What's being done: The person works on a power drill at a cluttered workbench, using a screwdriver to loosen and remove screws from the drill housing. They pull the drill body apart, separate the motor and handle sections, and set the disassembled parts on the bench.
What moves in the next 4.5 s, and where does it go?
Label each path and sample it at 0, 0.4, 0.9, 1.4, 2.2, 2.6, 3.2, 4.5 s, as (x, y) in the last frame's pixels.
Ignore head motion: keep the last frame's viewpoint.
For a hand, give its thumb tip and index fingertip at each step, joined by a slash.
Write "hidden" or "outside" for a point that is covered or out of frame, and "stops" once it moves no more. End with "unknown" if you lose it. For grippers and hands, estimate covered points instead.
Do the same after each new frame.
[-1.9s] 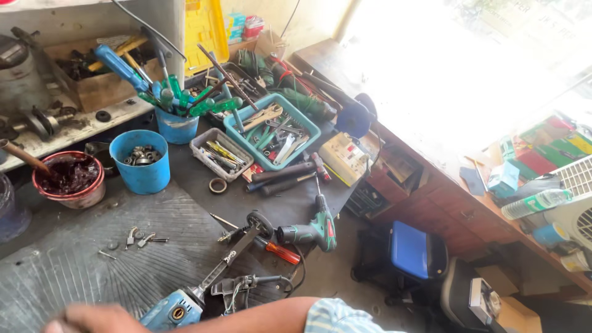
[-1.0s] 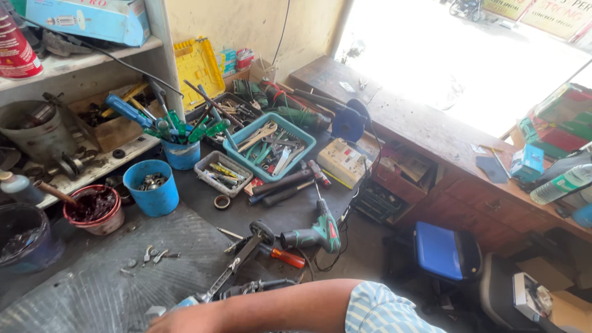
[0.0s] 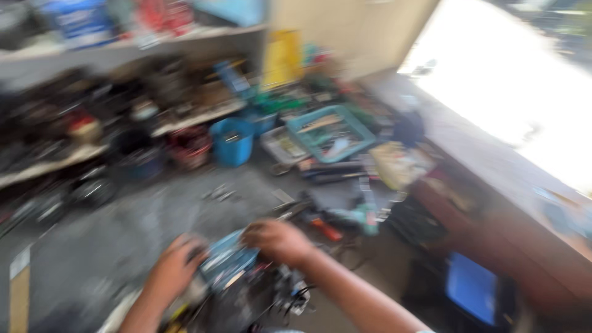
blue and white power drill: (222, 263) (221, 263) (225, 239) (229, 242) (236, 252) (239, 255) (242, 256) (246, 256)
silver hex key: hidden (234, 229) (236, 213) (250, 206) (264, 211) (261, 212) (266, 214) (270, 211)
right hand: (256, 250)/(244, 242) (250, 221)/(252, 215) (252, 204)/(256, 205) (261, 207)/(258, 203) (267, 214)/(264, 208) (268, 209)/(267, 210) (272, 208)/(269, 210) (277, 207)/(272, 194)

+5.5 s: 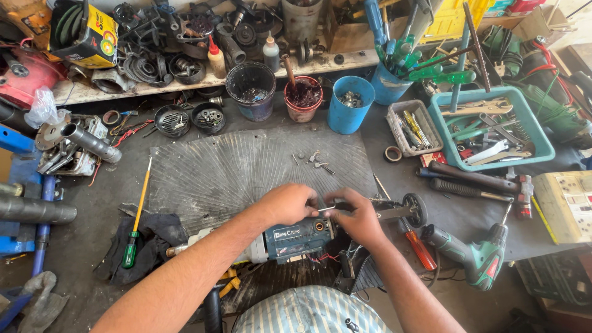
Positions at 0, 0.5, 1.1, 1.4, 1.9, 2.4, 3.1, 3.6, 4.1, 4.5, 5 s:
silver hex key: (326, 209) (308, 214) (311, 201) (311, 203) (304, 212) (304, 211) (327, 202) (328, 206) (329, 211) (324, 194) (334, 186)
left hand: (318, 217)/(315, 208) (285, 221)/(282, 214) (276, 222)/(273, 217) (276, 225)/(274, 222) (282, 210)/(285, 216) (285, 203)/(287, 215) (322, 215)/(314, 205) (323, 220)/(313, 209) (319, 218)/(312, 209) (279, 223)/(277, 217) (310, 202)/(306, 198)
right hand: (327, 213)/(328, 201) (324, 217)/(325, 210) (338, 199)/(337, 196) (337, 201)/(336, 198) (327, 207)/(325, 201) (327, 207)/(327, 199) (331, 210)/(331, 192) (336, 201)/(334, 194) (329, 214)/(328, 208) (349, 192)/(346, 194) (359, 190)/(355, 196)

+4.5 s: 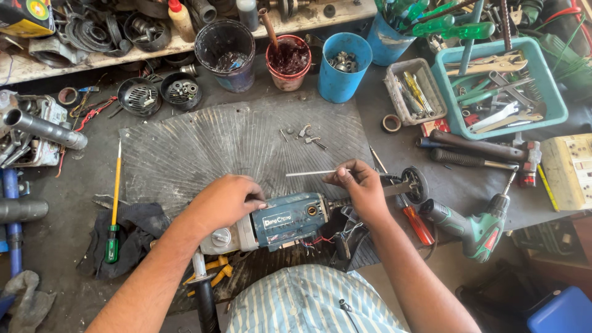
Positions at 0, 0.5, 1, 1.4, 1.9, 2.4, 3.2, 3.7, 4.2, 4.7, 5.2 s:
blue and white power drill: (268, 226) (269, 227) (269, 227) (269, 227) (260, 237) (246, 233) (245, 236) stops
silver hex key: (313, 173) (323, 165) (326, 203) (305, 209) (277, 219) (255, 212) (243, 208) (237, 215) (231, 226) (238, 221) (244, 214)
left hand: (264, 209)/(262, 202) (298, 183)/(293, 178) (287, 193)/(287, 189) (272, 262)/(274, 253) (260, 271)/(248, 220) (246, 264)/(227, 214) (244, 266)/(223, 215) (243, 267)/(223, 217) (245, 267)/(225, 219) (244, 269)/(224, 220) (244, 275)/(225, 220)
right hand: (340, 170)/(337, 172) (351, 168)/(347, 174) (352, 212)/(349, 216) (289, 285)/(284, 260) (275, 230)/(276, 215) (254, 230)/(256, 215) (246, 230)/(246, 213) (240, 238)/(240, 220) (236, 245)/(234, 228) (241, 243)/(240, 226) (246, 236)/(247, 221)

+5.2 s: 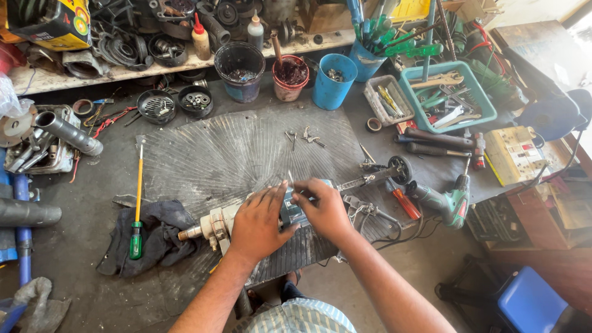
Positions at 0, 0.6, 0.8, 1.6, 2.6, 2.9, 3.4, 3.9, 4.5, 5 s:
blue and white power drill: (288, 208) (286, 208) (290, 206) (300, 195) (297, 208) (298, 207) (297, 207) (294, 205) (291, 211) (290, 210)
silver hex key: (291, 180) (292, 178) (298, 174) (316, 199) (309, 183) (310, 194) (312, 198) hidden hidden hidden
left hand: (296, 229)/(283, 180) (294, 236)/(283, 182) (293, 234)/(283, 180) (299, 223)/(291, 169) (301, 237)/(291, 183) (302, 237)/(291, 184) (293, 236)/(289, 183) (286, 232)/(286, 183) (282, 238)/(280, 191) (280, 238)/(277, 193)
right hand: (295, 197)/(294, 186) (297, 195)/(294, 184) (299, 191)/(297, 182) (317, 196)/(318, 192) (311, 195)/(305, 188) (313, 202)/(309, 200) (315, 202)/(311, 203) (329, 244)/(320, 251) (303, 271)/(300, 252) (300, 251)/(308, 238)

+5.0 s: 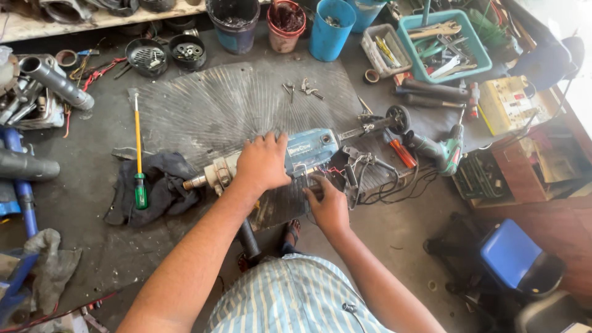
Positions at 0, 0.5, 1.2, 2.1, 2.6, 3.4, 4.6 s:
blue and white power drill: (292, 155) (291, 154) (307, 135) stops
silver hex key: hidden hidden (359, 157) (346, 138) (348, 137) (360, 140) (345, 137)
left hand: (285, 180)/(281, 136) (286, 176)/(288, 129) (342, 155)/(347, 156) (334, 139)/(336, 141) (333, 138)/(335, 139) (366, 140)/(359, 143) (330, 139)/(337, 141)
right hand: (305, 191)/(312, 179) (315, 181)/(317, 178) (361, 163)/(364, 159) (368, 133)/(368, 146) (364, 130)/(367, 143) (374, 139)/(363, 136) (365, 132)/(358, 142)

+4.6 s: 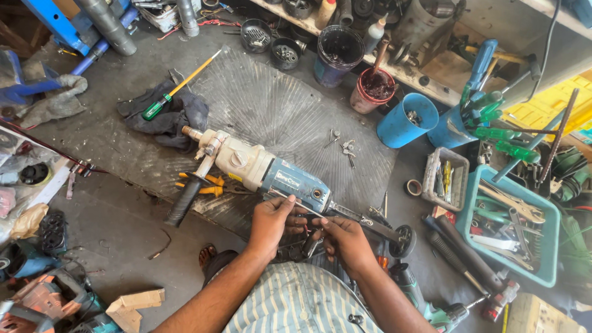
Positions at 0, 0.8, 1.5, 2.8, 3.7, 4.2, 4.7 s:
blue and white power drill: (278, 178) (258, 174) (266, 177) (276, 179) (280, 179) (277, 178) (282, 180)
silver hex key: (305, 208) (308, 213) (310, 217) (317, 224) (319, 217) (316, 225) (297, 212)
left hand: (291, 198)/(298, 206) (297, 216)/(301, 210) (302, 212)/(309, 205) (304, 217)/(302, 216) (311, 211)/(316, 205) (304, 218)/(304, 214) (281, 206)/(278, 198)
right hand: (324, 220)/(314, 225) (315, 230)/(310, 211) (314, 225)/(318, 218) (328, 229)/(343, 213) (323, 224)/(324, 219) (329, 230)/(335, 208) (317, 230)/(318, 221)

